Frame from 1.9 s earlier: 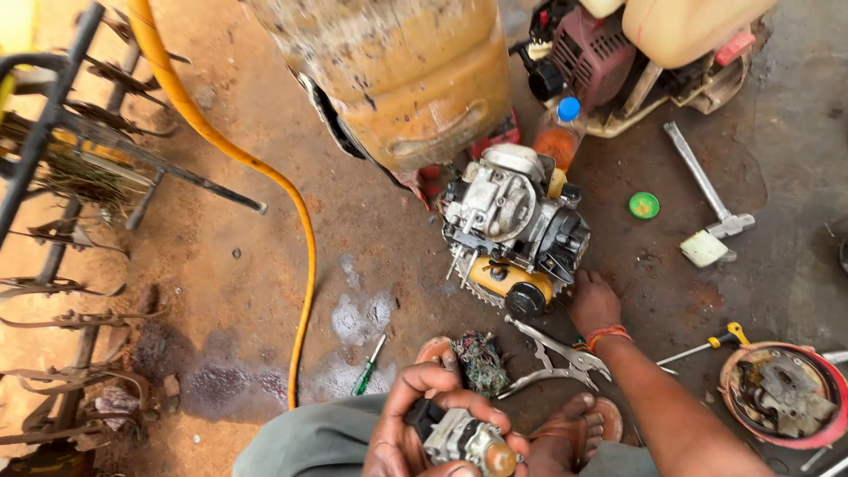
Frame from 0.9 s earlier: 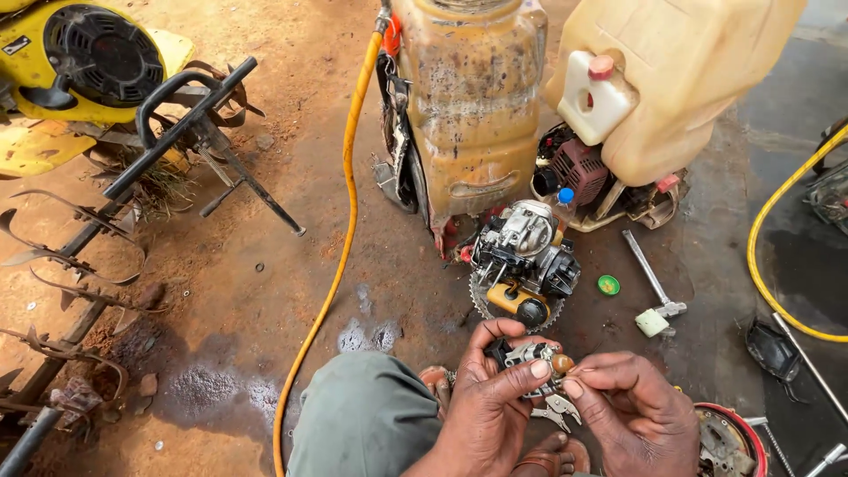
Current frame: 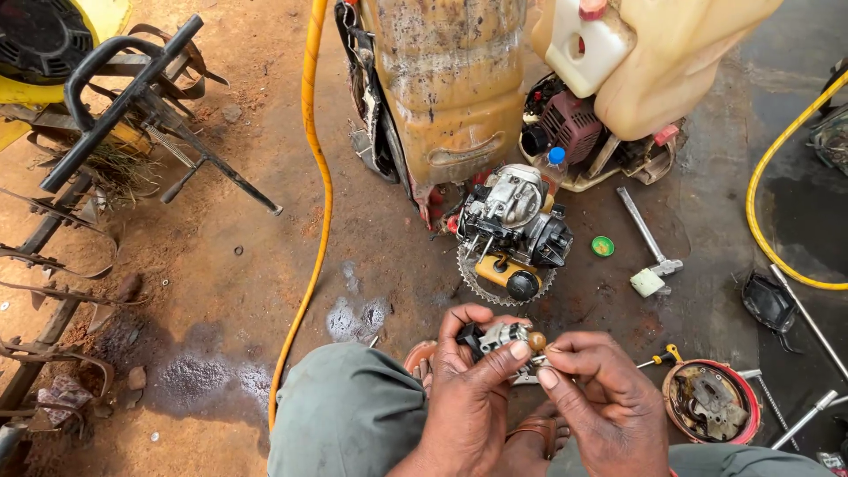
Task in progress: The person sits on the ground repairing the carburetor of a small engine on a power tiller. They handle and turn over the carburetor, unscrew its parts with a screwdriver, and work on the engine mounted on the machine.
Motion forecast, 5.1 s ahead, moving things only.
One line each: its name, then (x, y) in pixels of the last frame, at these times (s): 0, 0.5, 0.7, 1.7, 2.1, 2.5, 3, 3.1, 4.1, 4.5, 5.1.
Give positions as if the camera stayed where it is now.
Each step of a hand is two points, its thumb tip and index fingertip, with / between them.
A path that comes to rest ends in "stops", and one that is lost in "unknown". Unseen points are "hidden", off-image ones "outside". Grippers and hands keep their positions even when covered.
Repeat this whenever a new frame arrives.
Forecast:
small metal carburetor with amber primer bulb: (504, 343) (543, 362) (554, 367) (556, 362) (560, 359) (564, 365) (565, 370) (565, 367) (562, 364) (566, 365) (559, 361)
large green-handled screwdriver: (613, 361) (613, 361) (613, 361) (745, 285) (722, 345) (727, 348) (721, 348) (725, 342) (716, 326) (724, 330) (709, 323)
left hand: (518, 348)/(488, 314) (555, 376)/(524, 332) (570, 384)/(536, 336) (565, 369)/(539, 323) (574, 373)/(549, 316) (575, 374)/(551, 320) (576, 376)/(551, 325) (577, 374)/(551, 326) (579, 375)/(547, 328) (586, 377)/(552, 328) (579, 371)/(547, 329)
right hand: (551, 377)/(554, 361) (606, 296)/(608, 281) (604, 356)/(610, 357) (706, 310)/(714, 256) (674, 356)/(709, 296) (684, 355)/(719, 298) (660, 348)/(701, 296) (667, 349)/(697, 288) (673, 348)/(692, 292) (666, 345)/(692, 287) (660, 344)/(674, 299)

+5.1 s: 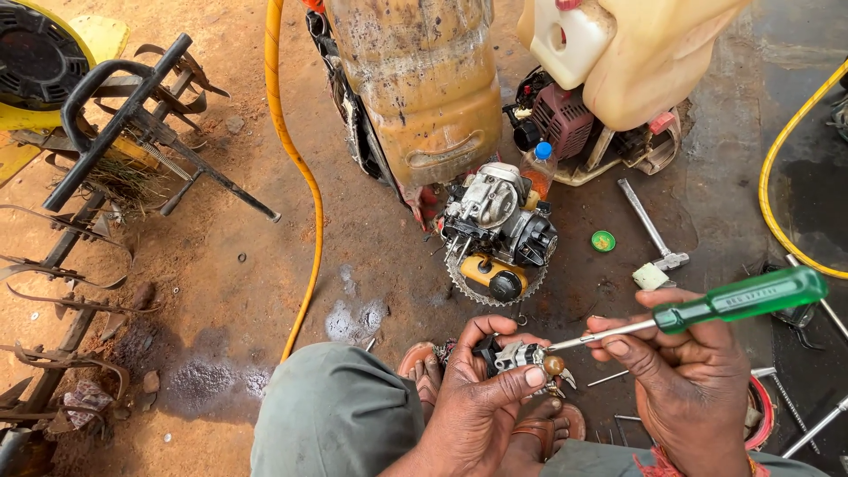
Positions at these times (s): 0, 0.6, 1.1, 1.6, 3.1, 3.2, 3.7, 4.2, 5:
large green-handled screwdriver: (684, 315) (689, 319) (676, 300) (676, 299) (680, 308) (681, 307) (678, 308) (680, 308) (673, 303)
left hand: (536, 370)/(512, 327) (538, 369)/(514, 327) (524, 354)/(512, 330) (523, 354)/(510, 329) (511, 344)/(500, 323) stops
right hand: (624, 339)/(640, 291) (637, 335)/(651, 269) (624, 320)/(645, 268) (625, 323)/(640, 271) (617, 334)/(643, 279) (623, 336)/(641, 280) (616, 334)/(634, 284) stops

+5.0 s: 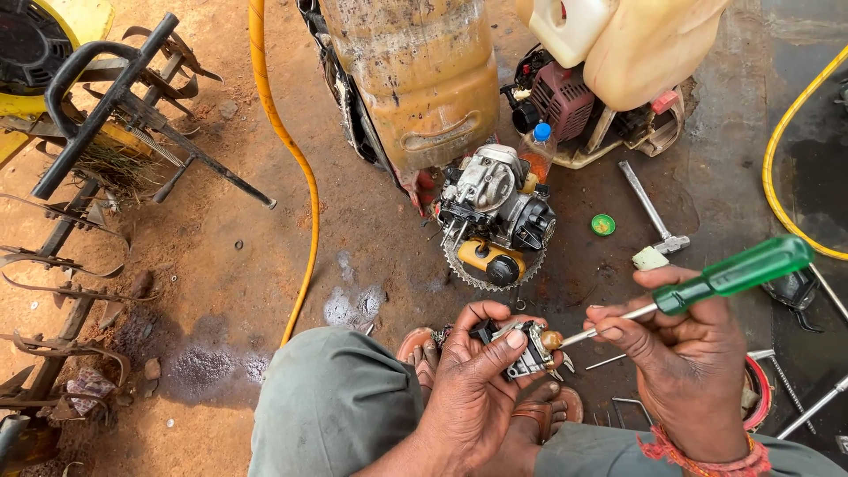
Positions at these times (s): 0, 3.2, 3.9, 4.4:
small metal carburetor with amber primer bulb: (521, 346) (494, 358) (533, 366) (533, 371)
large green-handled screwdriver: (684, 295) (655, 328) (701, 331) (698, 336)
left hand: (515, 332)/(504, 313) (472, 351)/(469, 326) (530, 357)/(515, 329) (530, 360)/(517, 332)
right hand: (618, 327)/(641, 274) (619, 357)/(619, 302) (640, 355)/(661, 298) (634, 353)/(657, 302)

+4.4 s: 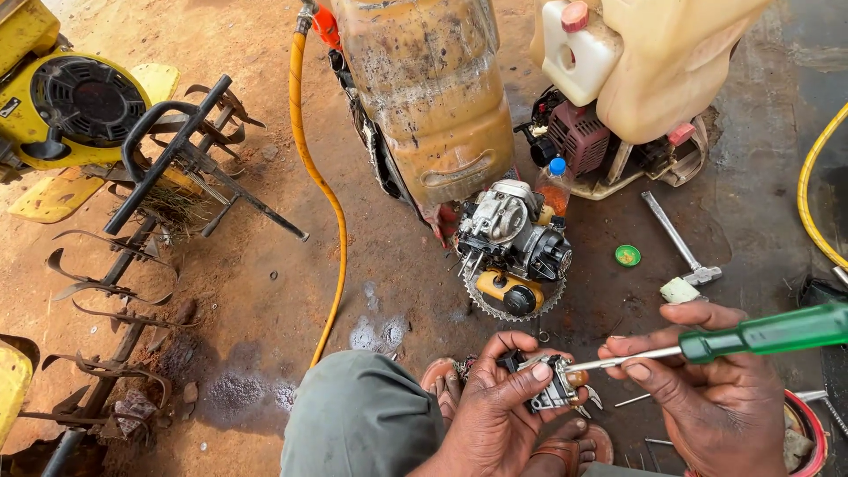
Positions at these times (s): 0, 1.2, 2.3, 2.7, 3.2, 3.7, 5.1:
large green-handled screwdriver: (709, 344) (697, 324) (703, 339) (710, 349) (697, 350) (696, 350) (754, 375)
right hand: (647, 363)/(667, 312) (641, 355)/(656, 296) (724, 354)/(714, 292) (756, 355)/(810, 295) (716, 361)/(785, 284) (694, 351)/(774, 289) (736, 391)/(718, 326)

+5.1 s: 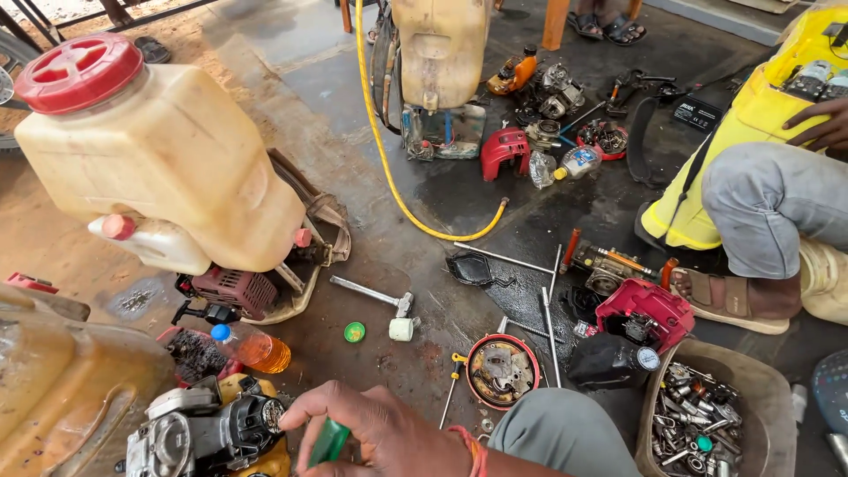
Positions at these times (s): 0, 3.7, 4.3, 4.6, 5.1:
large green-handled screwdriver: (327, 444) outside (333, 472) (336, 466) (375, 443)
right hand: outside/(291, 426) outside/(283, 412) (345, 456)/(322, 392) (352, 450)/(325, 386) (388, 437)/(364, 357)

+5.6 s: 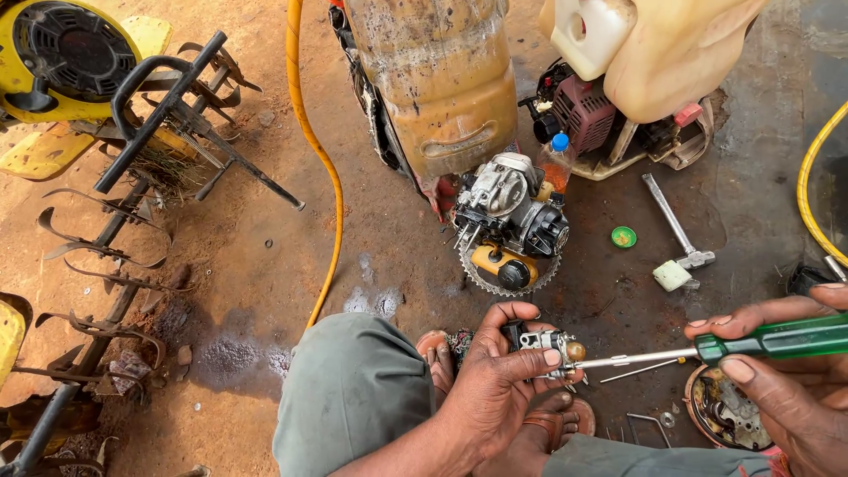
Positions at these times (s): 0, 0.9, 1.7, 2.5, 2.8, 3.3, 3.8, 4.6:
small metal carburetor with amber primer bulb: (545, 350) (535, 333) (537, 329) (536, 331) stops
large green-handled screwdriver: (716, 348) (709, 330) (699, 314) (696, 318) (695, 319) (694, 318) (696, 327) (703, 333)
left hand: (551, 353)/(535, 312) (553, 354)/(517, 294) (554, 346)/(529, 296) (553, 348)/(528, 300) stops
right hand: (737, 357)/(805, 275) (732, 336)/(799, 262) (713, 319)/(782, 247) (711, 326)/(780, 253) (710, 327)/(775, 254) (710, 323)/(779, 251) (706, 325)/(777, 258) (717, 333)/(787, 262)

